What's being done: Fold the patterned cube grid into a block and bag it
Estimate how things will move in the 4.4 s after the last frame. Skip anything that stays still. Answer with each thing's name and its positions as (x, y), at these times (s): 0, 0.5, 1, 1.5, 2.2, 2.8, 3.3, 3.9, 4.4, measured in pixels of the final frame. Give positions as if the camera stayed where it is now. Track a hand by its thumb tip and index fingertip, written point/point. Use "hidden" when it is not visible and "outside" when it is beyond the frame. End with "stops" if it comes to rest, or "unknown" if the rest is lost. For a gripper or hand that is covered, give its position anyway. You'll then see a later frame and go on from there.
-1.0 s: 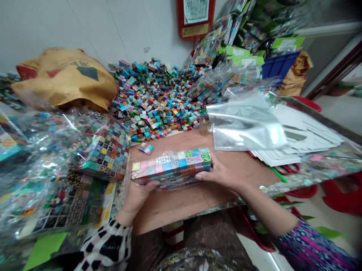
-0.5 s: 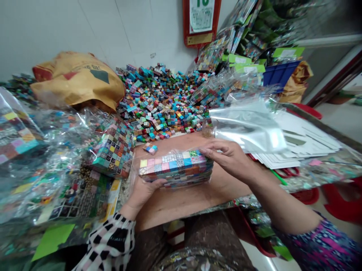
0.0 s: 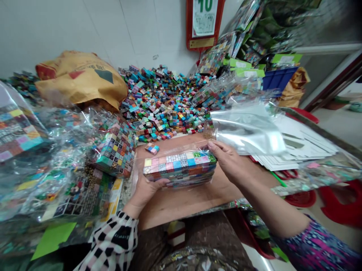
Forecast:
left hand: (169, 178)/(158, 163) (163, 177)/(153, 160) (164, 171)/(154, 161) (167, 173)/(159, 162) (166, 174)/(158, 162) (168, 174)/(159, 163) stops
right hand: (207, 142)/(201, 149) (198, 166)/(204, 144) (197, 168)/(201, 154) (197, 171)/(200, 157) (201, 174)/(201, 156) (217, 162)/(214, 162) (218, 161)/(215, 165) (218, 162)/(219, 169) (219, 161)/(219, 168)

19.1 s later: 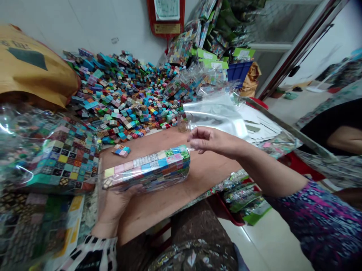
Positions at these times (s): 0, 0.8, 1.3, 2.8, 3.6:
right hand: (185, 146)/(189, 145) (193, 146)/(190, 151) (199, 138)/(196, 138) (175, 166)/(176, 152) (185, 166)/(186, 168)

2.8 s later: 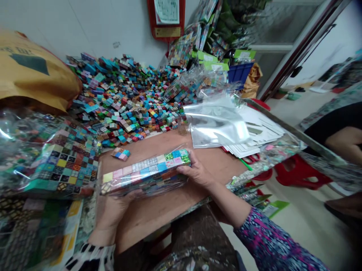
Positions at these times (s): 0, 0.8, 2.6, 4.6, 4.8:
right hand: (175, 171)/(176, 156) (186, 170)/(187, 172) unknown

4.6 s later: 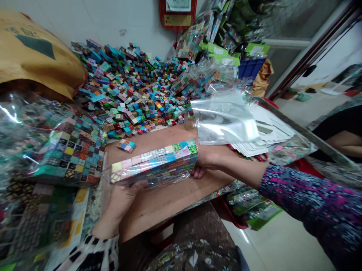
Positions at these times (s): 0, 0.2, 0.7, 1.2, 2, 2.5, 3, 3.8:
patterned cube block in a clear plastic bag: (154, 165) (157, 164) (158, 165) (162, 167) (163, 166) (162, 165) (160, 166) (159, 165)
left hand: (147, 175)/(140, 164) (148, 177)/(142, 168) (149, 178)/(144, 170) (128, 187)/(133, 180) (128, 177)/(123, 178) (130, 176)/(127, 179) (127, 187)/(126, 183) (133, 181)/(127, 187)
right hand: (178, 164)/(180, 170) (185, 165)/(185, 170) (179, 175)/(176, 163) (179, 175)/(176, 165) (179, 175)/(176, 164) stops

